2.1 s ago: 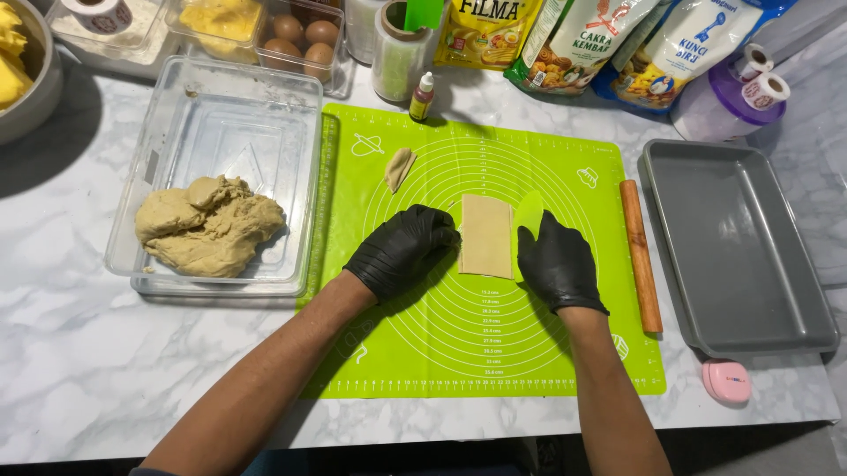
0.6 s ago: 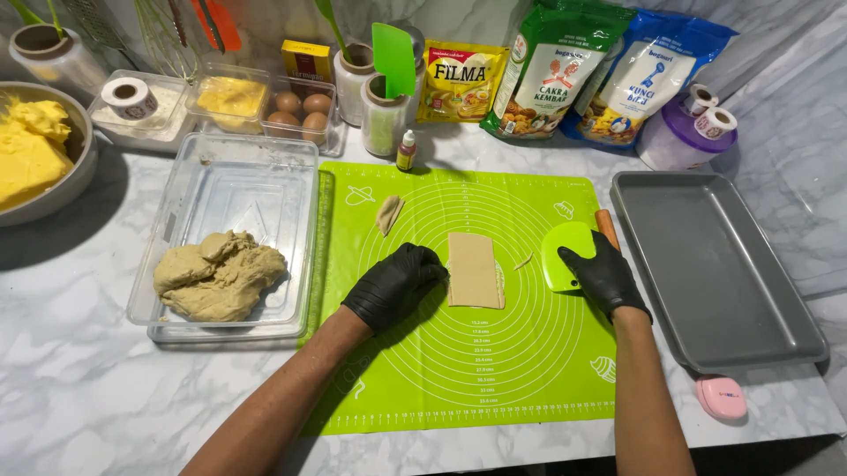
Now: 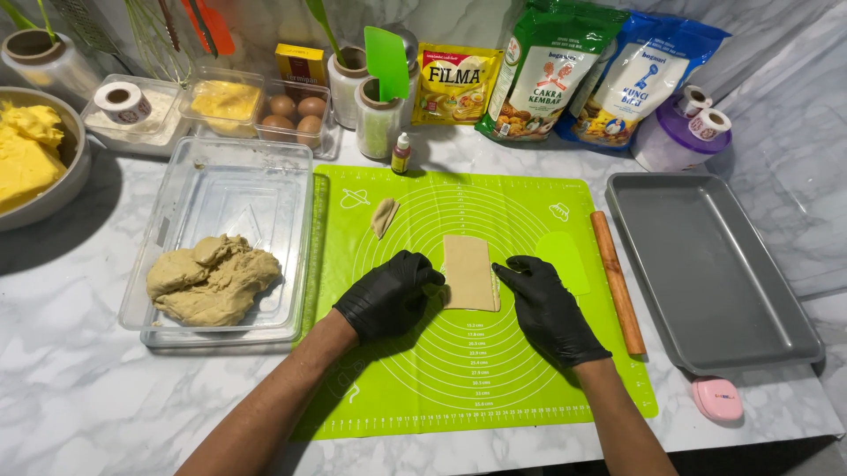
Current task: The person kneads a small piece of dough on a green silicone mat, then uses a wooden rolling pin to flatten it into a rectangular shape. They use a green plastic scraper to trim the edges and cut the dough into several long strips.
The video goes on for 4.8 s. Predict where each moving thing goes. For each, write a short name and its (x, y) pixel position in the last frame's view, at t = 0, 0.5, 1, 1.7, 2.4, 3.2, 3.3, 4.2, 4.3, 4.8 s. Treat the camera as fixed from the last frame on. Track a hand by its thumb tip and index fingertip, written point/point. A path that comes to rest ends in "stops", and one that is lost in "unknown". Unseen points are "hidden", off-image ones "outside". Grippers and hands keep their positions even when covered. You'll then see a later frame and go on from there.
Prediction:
green plastic dough scraper: (564, 260) (564, 260) (564, 260) (564, 260) (564, 260) (564, 260) (564, 260) (522, 249) (518, 244) (460, 223)
thin dough trimming: (496, 288) (496, 288) (496, 295) (500, 312) (471, 250) hidden hidden hidden hidden hidden
left hand: (429, 300)/(440, 287) (434, 310)/(438, 301) (445, 304)/(448, 289) (441, 317)/(433, 316) (396, 211)/(385, 209) (390, 228)/(397, 218) (405, 243)/(426, 227) (437, 274)/(446, 245) (433, 269)/(440, 241) (424, 275)/(439, 237)
right hand: (519, 292)/(495, 272) (522, 307)/(500, 288) (512, 315)/(500, 290) (503, 323)/(510, 305) (445, 248)/(441, 240) (550, 262)/(589, 258) (533, 266)/(590, 263) (509, 258)/(538, 230) (503, 253)/(532, 226) (456, 224)/(480, 203)

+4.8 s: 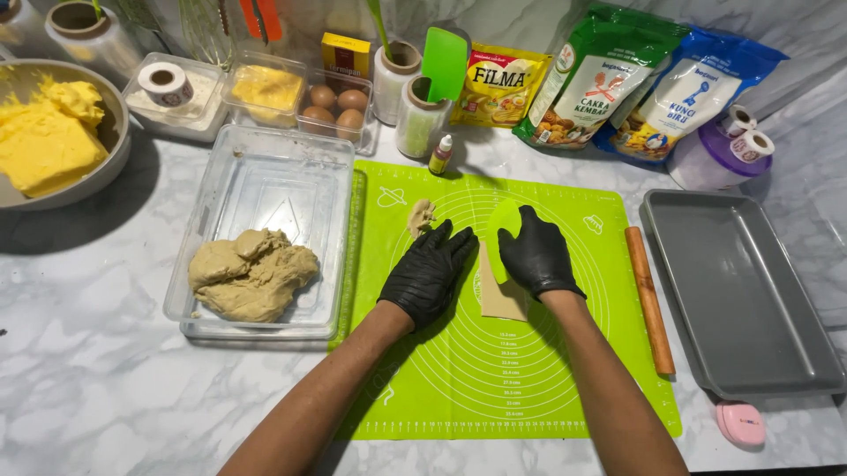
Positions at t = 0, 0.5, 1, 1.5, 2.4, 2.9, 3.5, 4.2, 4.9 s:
green plastic dough scraper: (502, 231) (500, 231) hidden hidden (504, 268) (504, 269) (504, 268) (500, 263) (518, 241)
right hand: (499, 232)/(521, 212) (497, 235)/(519, 212) (499, 237)/(514, 213) (491, 240)/(514, 221) (500, 261)/(528, 246) (500, 260)/(530, 244) (498, 261)/(527, 243) (499, 273)/(521, 252) (513, 233)/(537, 217)

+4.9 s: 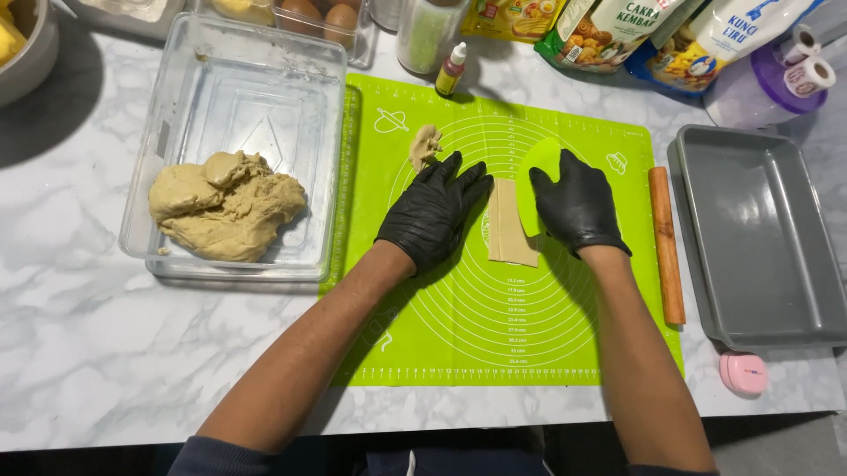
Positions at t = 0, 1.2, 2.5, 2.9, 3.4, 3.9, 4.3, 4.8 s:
green plastic dough scraper: (535, 180) (527, 184) (526, 212) (534, 230) (545, 177) (537, 173) (535, 161) (550, 193)
left hand: (462, 228)/(491, 181) (460, 228)/(490, 181) (478, 219)/(505, 189) (475, 216)/(497, 182) (454, 208)/(478, 162) (449, 214)/(480, 165) stops
right hand: (531, 170)/(558, 153) (531, 181)/(558, 163) (521, 210)/(545, 191) (538, 227)/(561, 223) (545, 172)/(567, 160) (537, 165)/(560, 152) (527, 169)/(551, 150) (553, 191)/(572, 184)

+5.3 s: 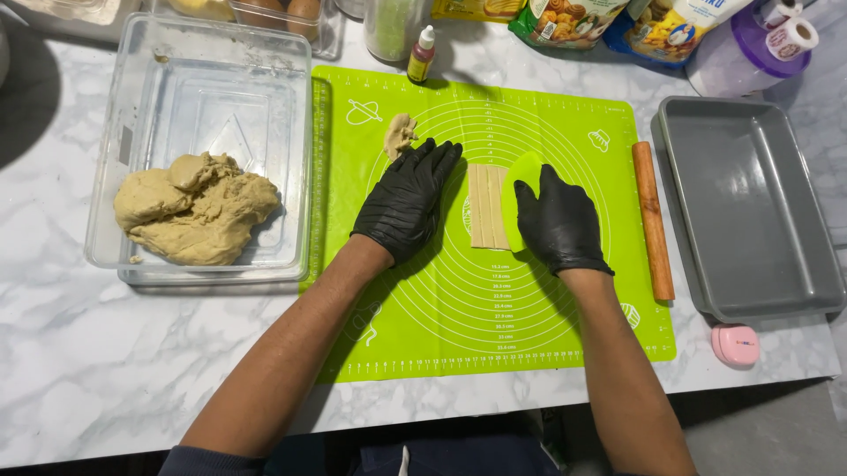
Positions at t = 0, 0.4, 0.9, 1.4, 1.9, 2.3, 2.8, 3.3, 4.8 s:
green plastic dough scraper: (520, 186) (516, 178) (552, 163) (530, 150) (530, 147) (534, 146) (556, 173) (533, 203) (624, 198)
right hand: (519, 185)/(542, 171) (512, 197)/(533, 179) (548, 160)/(573, 151) (519, 147)/(542, 132) (519, 151)/(539, 130) (523, 160)/(543, 140) (552, 171)/(574, 163) (530, 198)/(551, 188) (602, 186)/(621, 164)

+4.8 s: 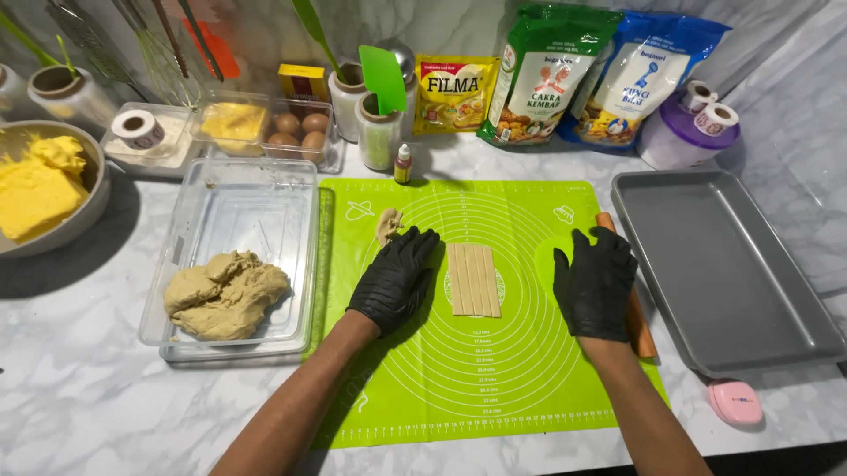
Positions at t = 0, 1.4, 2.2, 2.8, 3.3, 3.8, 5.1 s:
long dough strip: (454, 279) (454, 285) (457, 292) (406, 290) stops
long dough strip: (463, 279) (463, 279) (463, 279) (463, 279) (463, 279) (465, 281) (433, 310)
left hand: (427, 273)/(437, 237) (425, 274)/(438, 241) (456, 297)/(458, 283) (401, 296)/(394, 263) (468, 305)/(453, 306) (468, 307)/(457, 312) (438, 331)/(413, 305)
right hand: (561, 255)/(575, 236) (453, 252)/(449, 245) (455, 273)/(450, 262) (416, 251)/(411, 239) (462, 251)/(462, 248) (457, 252)/(454, 239) (427, 288)/(425, 265)

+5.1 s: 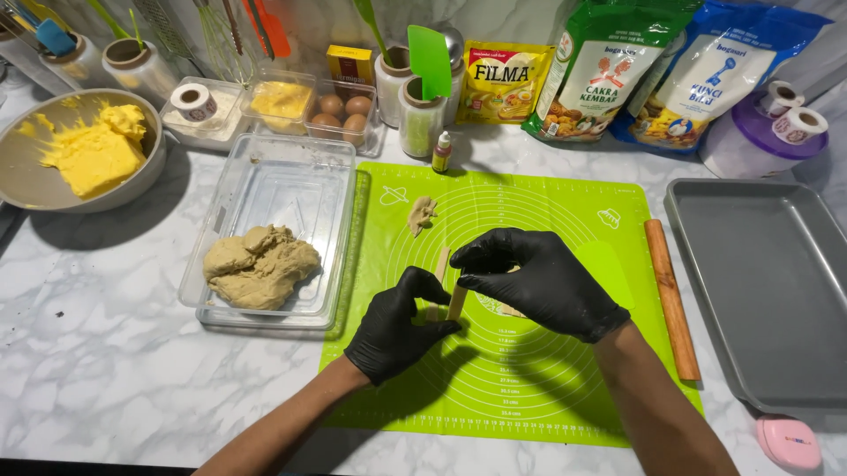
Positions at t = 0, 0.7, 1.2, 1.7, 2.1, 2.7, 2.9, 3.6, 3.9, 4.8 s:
long dough strip: (458, 299) (446, 276) stops
long dough strip: (500, 288) (500, 288) (500, 288) (500, 288) (505, 273) (504, 263) (473, 263) (448, 291) stops
left hand: (461, 325)/(438, 295) (446, 309)/(448, 295) (438, 309)/(447, 289) (473, 331)/(470, 320) (500, 314)/(489, 321) (500, 299)/(485, 309) (461, 304)/(446, 314) (426, 329)/(414, 337) (500, 316)/(487, 324) (505, 303)/(491, 311)
right hand: (453, 278)/(454, 255) (453, 260)/(455, 244) (455, 258)/(454, 244) (501, 237)/(497, 230) (500, 244)/(494, 237) (500, 241)/(488, 223) (480, 235)/(470, 215) (489, 233)/(481, 221) (517, 246)/(506, 236) (514, 245)/(503, 215)

